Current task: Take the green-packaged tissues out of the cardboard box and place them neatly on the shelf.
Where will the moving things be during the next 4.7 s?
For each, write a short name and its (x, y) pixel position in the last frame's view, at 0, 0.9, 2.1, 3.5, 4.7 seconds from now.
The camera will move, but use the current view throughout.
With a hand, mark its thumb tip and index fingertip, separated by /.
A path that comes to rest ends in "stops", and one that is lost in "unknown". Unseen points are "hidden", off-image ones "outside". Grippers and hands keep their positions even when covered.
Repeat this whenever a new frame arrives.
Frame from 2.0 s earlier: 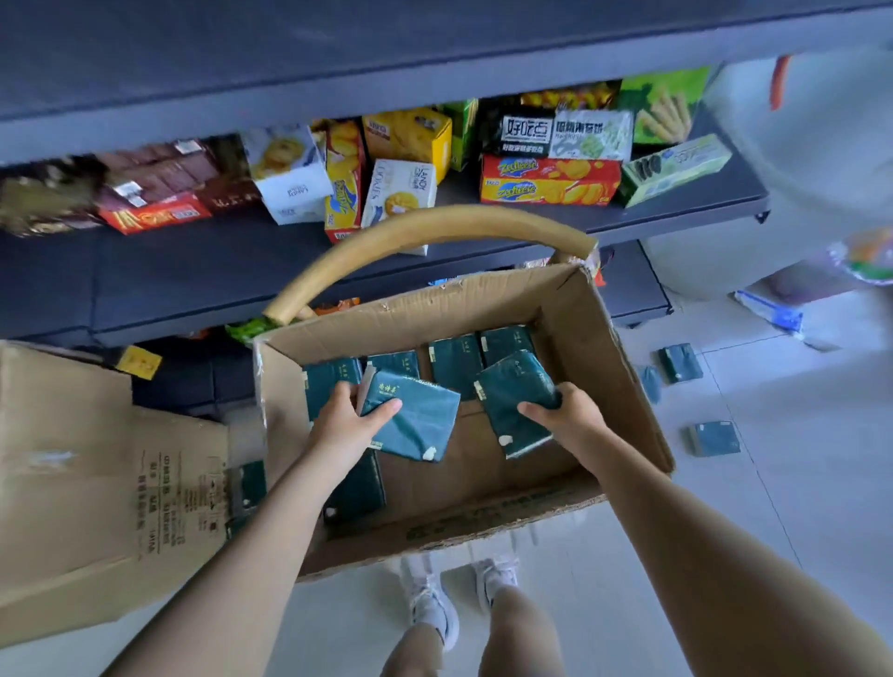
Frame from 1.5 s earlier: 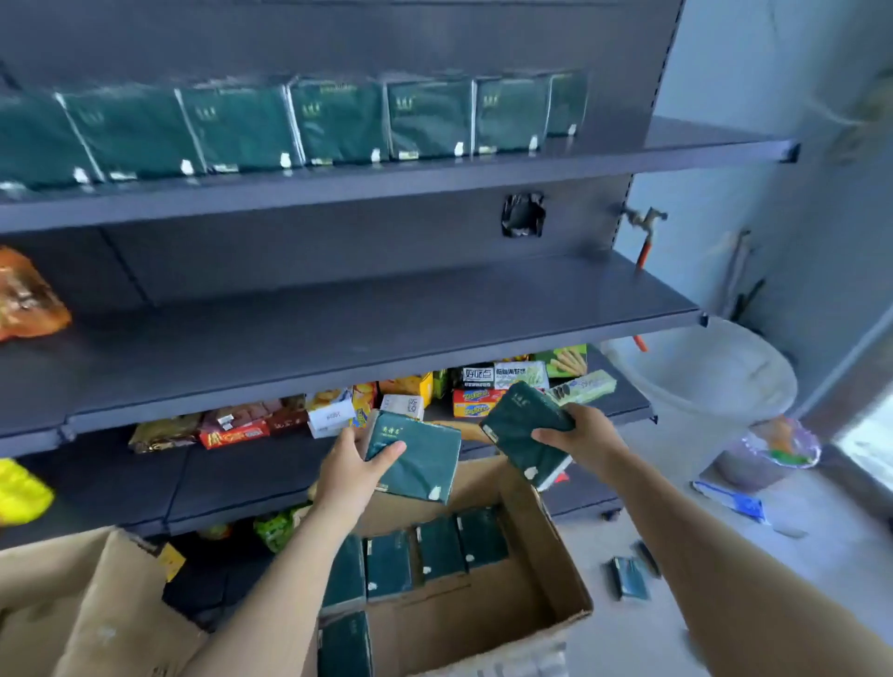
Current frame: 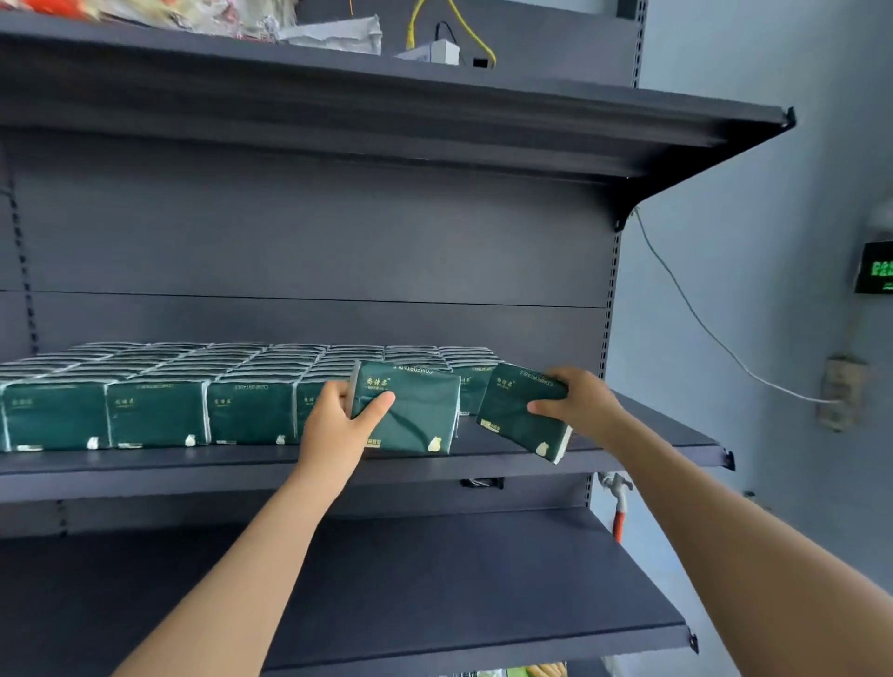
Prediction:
green tissue pack: (406, 408) (400, 383) (493, 409) (482, 405) (507, 392)
green tissue pack: (526, 410) (479, 395) hidden hidden hidden
left hand: (390, 391)/(364, 392) (406, 363)/(386, 356) (466, 396)/(445, 361) (444, 399)/(434, 359) (49, 432)/(6, 375)
right hand: (528, 405)/(535, 386) (480, 387)/(476, 361) (515, 399)/(526, 383) (512, 394)/(531, 390) (348, 374)/(373, 334)

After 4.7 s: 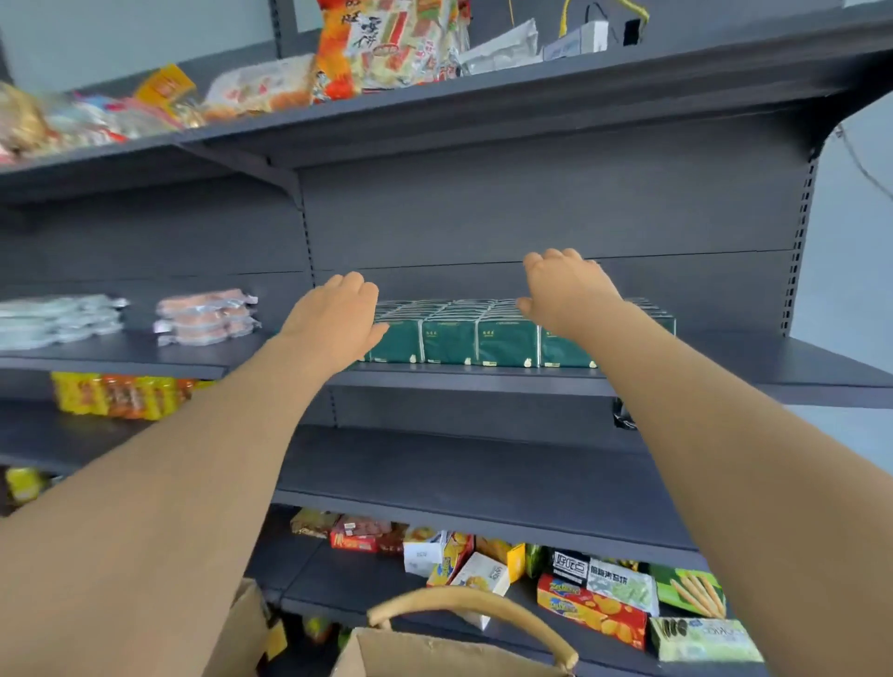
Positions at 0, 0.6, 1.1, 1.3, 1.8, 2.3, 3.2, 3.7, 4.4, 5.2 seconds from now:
green tissue pack: hidden outside outside outside outside outside outside (433, 615) (510, 469) (548, 344)
green tissue pack: hidden outside outside outside outside outside outside (557, 649) (663, 475) (651, 349)
left hand: (389, 317)/(369, 293) (331, 516)/(323, 498) (366, 634)/(369, 614) outside outside outside outside (439, 582)/(431, 594) (497, 429)/(489, 439) (533, 325)/(527, 334)
right hand: (520, 292)/(535, 269) (446, 509)/(452, 489) outside/(445, 658) outside outside outside outside (556, 638)/(582, 653) (665, 458)/(696, 451) (656, 331)/(666, 313)

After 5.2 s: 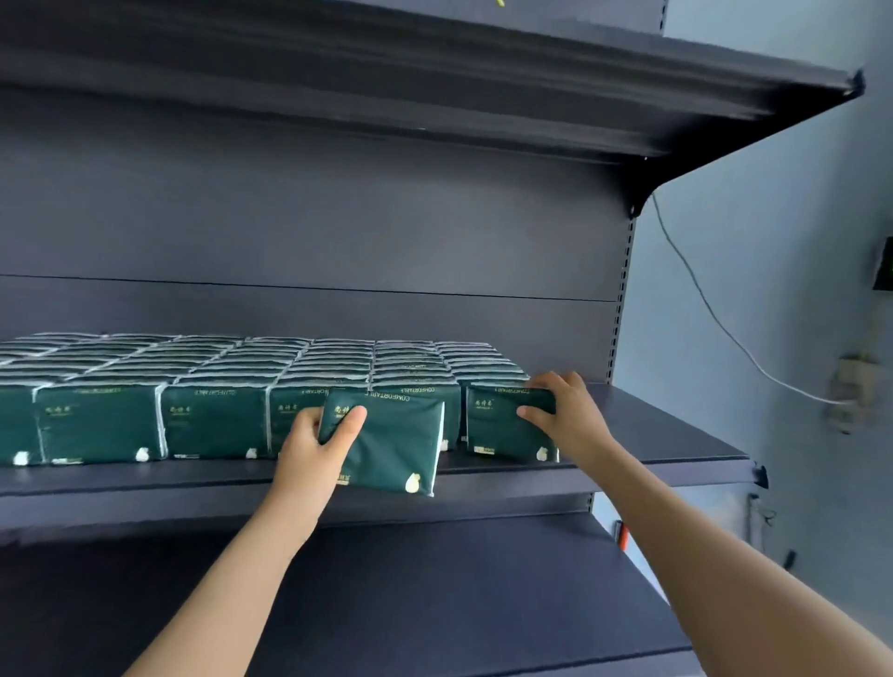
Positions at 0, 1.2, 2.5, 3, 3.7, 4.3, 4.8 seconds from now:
green tissue pack: (382, 442) (558, 392) (518, 367) (516, 365) (530, 365) stops
left hand: (357, 405)/(349, 417) (540, 362)/(527, 369) (528, 399)/(488, 376) (524, 398)/(486, 377) (528, 378)/(493, 365) (319, 295)/(272, 262) outside
right hand: (520, 404)/(528, 379) (580, 381)/(578, 372) (524, 363)/(536, 362) (523, 363)/(537, 358) (582, 390)/(589, 376) (535, 364)/(548, 329) (366, 352)/(401, 277)

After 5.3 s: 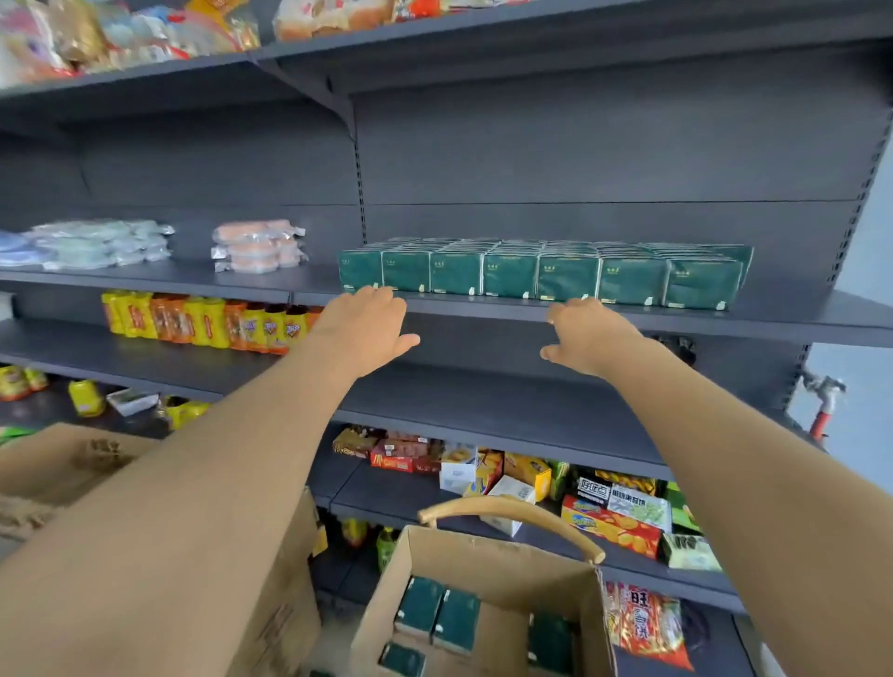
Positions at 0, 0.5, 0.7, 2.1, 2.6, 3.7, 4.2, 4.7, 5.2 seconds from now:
green tissue pack: (402, 660) (402, 660) (402, 660) (410, 658) (427, 662) (442, 615) (510, 528) (612, 426) (642, 309)
green tissue pack: (456, 618) (456, 618) (456, 618) (456, 618) (456, 618) (527, 610) (618, 513) (743, 415) (767, 308)
left hand: (420, 327)/(393, 305) (399, 428)/(391, 415) (405, 470)/(399, 459) (424, 660)/(411, 644) (422, 647)/(415, 663) (441, 606)/(431, 613) (512, 529)/(506, 519) (603, 416)/(592, 404) (632, 307)/(626, 298)
right hand: (543, 344)/(555, 320) (486, 454)/(501, 440) (480, 505)/(495, 492) (482, 654)/(495, 658) (457, 620)/(465, 639) (525, 609)/(541, 618) (616, 513)/(637, 520) (750, 418)/(772, 415) (775, 309)/(792, 303)

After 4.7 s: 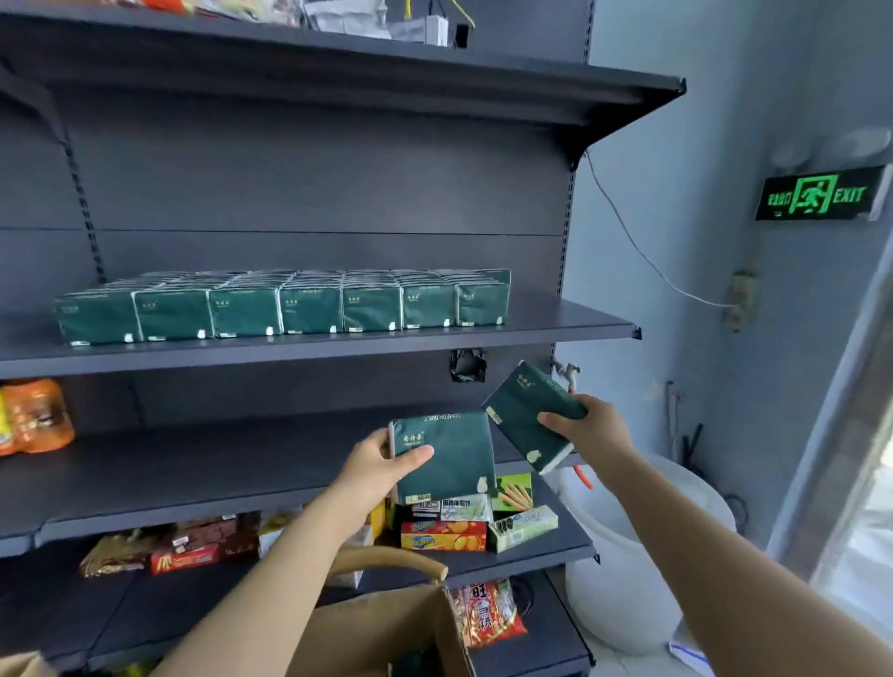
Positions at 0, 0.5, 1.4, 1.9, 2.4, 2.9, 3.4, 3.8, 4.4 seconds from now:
green tissue pack: (442, 456) (446, 331) (506, 242) (487, 242) (491, 242) (519, 248) (539, 260) (517, 273) (501, 289)
green tissue pack: (534, 415) (532, 323) (522, 282) (493, 290) (496, 289) (525, 275) (525, 275) (525, 275) hidden
left hand: (431, 447)/(419, 436) (437, 334)/(430, 326) (487, 244)/(482, 239) (473, 242)/(466, 239) (481, 239)/(468, 237) (504, 246)/(496, 239) (511, 267)/(500, 259) (507, 292)/(481, 289) (506, 288)/(479, 293)
right hand: (540, 417)/(552, 410) (537, 323)/(546, 317) (525, 279)/(526, 271) (495, 283)/(497, 270) (497, 278)/(498, 268) (530, 238)/(517, 243) (541, 259)/(544, 253) (518, 270)/(525, 267) (502, 289)/(513, 284)

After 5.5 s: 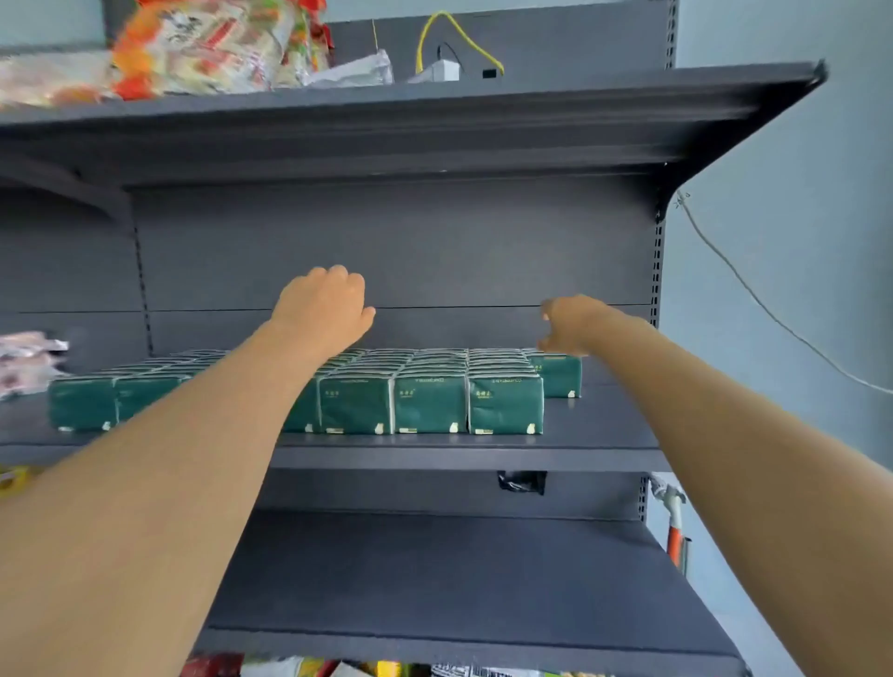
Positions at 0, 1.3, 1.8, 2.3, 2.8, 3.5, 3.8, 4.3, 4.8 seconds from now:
left hand: (374, 296)/(349, 285) outside outside outside outside outside outside outside outside
right hand: (536, 340)/(546, 317) outside/(292, 601) outside outside outside outside outside outside outside

